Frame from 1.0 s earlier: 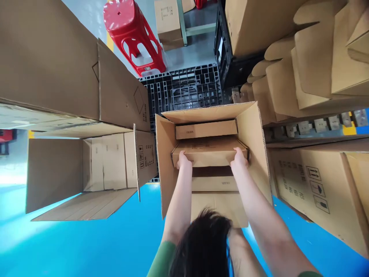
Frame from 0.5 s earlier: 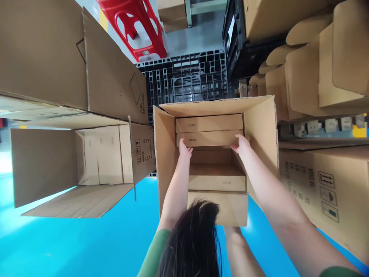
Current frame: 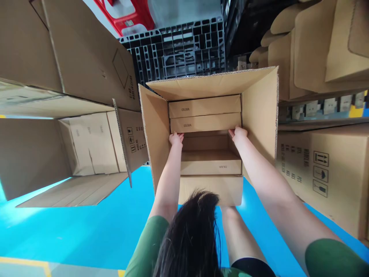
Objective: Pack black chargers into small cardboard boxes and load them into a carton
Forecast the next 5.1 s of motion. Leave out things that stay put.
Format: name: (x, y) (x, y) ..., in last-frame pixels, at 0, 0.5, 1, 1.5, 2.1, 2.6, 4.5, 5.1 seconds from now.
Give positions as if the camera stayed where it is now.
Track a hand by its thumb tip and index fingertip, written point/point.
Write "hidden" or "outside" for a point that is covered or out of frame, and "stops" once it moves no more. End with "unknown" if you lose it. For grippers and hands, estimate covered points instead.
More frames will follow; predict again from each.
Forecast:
small flat cardboard box: (210, 165) (210, 165) (209, 163) (208, 158) (217, 187) outside (176, 190) (178, 196)
left hand: (175, 131)/(177, 130) (189, 145)/(185, 141) (198, 171)/(195, 153) (190, 165)/(196, 147) (190, 193)/(193, 173) outside/(186, 263) (159, 188)/(159, 190) (163, 189)/(161, 191)
right hand: (235, 124)/(234, 123) (225, 137)/(226, 135) (218, 170)/(216, 152) (225, 164)/(216, 147) (248, 176)/(226, 162) (242, 258)/(207, 261) (173, 167)/(175, 166) (182, 170)/(183, 167)

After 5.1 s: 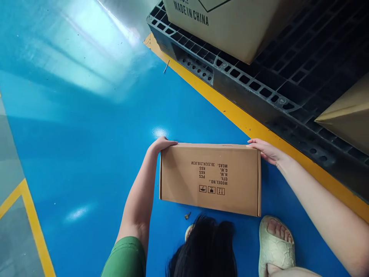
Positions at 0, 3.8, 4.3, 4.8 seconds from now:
small flat cardboard box: (210, 178) hidden (209, 261) (208, 267)
black charger: hidden (231, 226) (217, 152) (220, 152)
right hand: (246, 145)/(247, 144) (238, 251)/(222, 208) (221, 157)/(218, 151) (221, 158)/(222, 151)

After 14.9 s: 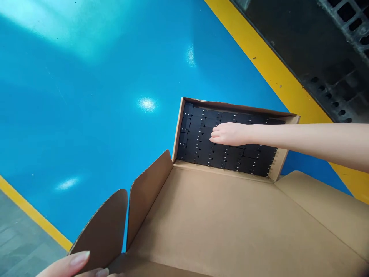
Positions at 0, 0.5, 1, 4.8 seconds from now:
small flat cardboard box: hidden hidden (228, 213) (245, 141)
black charger: hidden (209, 153) (211, 199) hidden
right hand: (219, 138)/(218, 143) (227, 165)/(220, 166) (276, 267)/(233, 247) (292, 169)/(304, 156)

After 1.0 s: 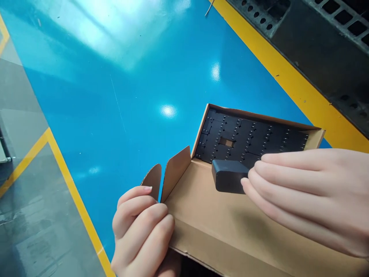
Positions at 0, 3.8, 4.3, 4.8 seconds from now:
small flat cardboard box: (245, 177) (262, 148) (283, 150) (268, 144)
left hand: (174, 246)/(177, 230) (187, 139)/(187, 140) (191, 131)/(195, 124) (202, 117)/(202, 112)
right hand: (281, 223)/(246, 213) (315, 184)/(330, 171) (317, 176)/(320, 166) (313, 166)/(307, 155)

